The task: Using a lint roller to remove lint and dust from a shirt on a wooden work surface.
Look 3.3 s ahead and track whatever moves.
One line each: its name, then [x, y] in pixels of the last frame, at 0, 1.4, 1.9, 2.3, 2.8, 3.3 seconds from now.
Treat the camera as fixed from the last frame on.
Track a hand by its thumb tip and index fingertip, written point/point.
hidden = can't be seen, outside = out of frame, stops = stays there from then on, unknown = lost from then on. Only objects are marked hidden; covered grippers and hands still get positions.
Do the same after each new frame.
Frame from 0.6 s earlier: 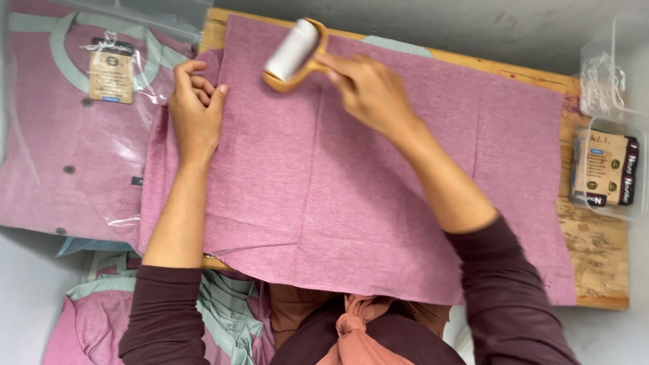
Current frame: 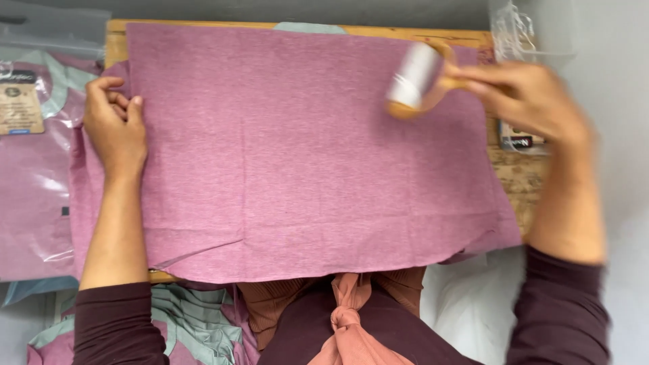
yellow lint roller: [431, 79] [208, 232] [289, 226] [308, 227] [462, 213] [193, 165]
left hand: [135, 100]/[120, 85] [116, 110]/[132, 114] [148, 198]/[114, 173] [135, 198]/[118, 180] [136, 201]/[122, 183] [126, 203]/[114, 182]
right hand: [465, 91]/[449, 72] [247, 245]/[221, 232] [324, 243]/[299, 227] [346, 241]/[323, 228] [507, 229]/[476, 210] [223, 171]/[198, 164]

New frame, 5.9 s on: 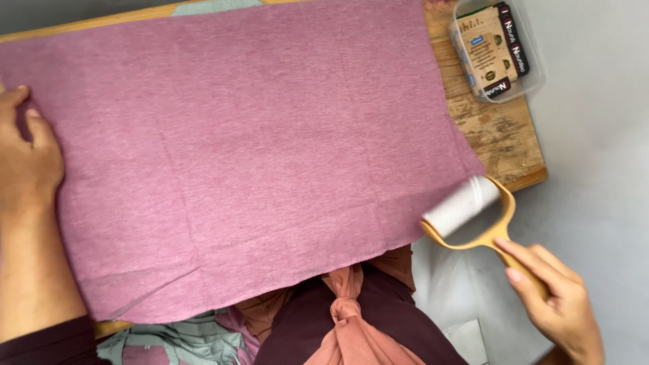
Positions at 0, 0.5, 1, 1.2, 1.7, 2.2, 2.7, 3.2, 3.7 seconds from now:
yellow lint roller: [479, 225] [260, 18] [291, 171] [134, 107] [196, 137] [536, 60] [532, 31] [526, 27] [526, 27]
pink shirt with mint yoke: [248, 157] [248, 157] [248, 157] [248, 157] [248, 157] [261, 163] [273, 188] [256, 173] [225, 231]
left hand: [30, 112]/[25, 89] [33, 109]/[28, 85] outside outside [28, 101]/outside [27, 141]/[25, 149] [200, 156]/[207, 148] [364, 66]/[375, 55] [239, 164]/[252, 143]
right hand: [510, 269]/[500, 240] [285, 50]/[272, 17] [338, 196]/[309, 170] [169, 125]/[139, 103] [240, 160]/[209, 136] [544, 106]/[564, 72] [521, 99]/[546, 70] [446, 231]/[488, 205] [451, 229]/[456, 224]

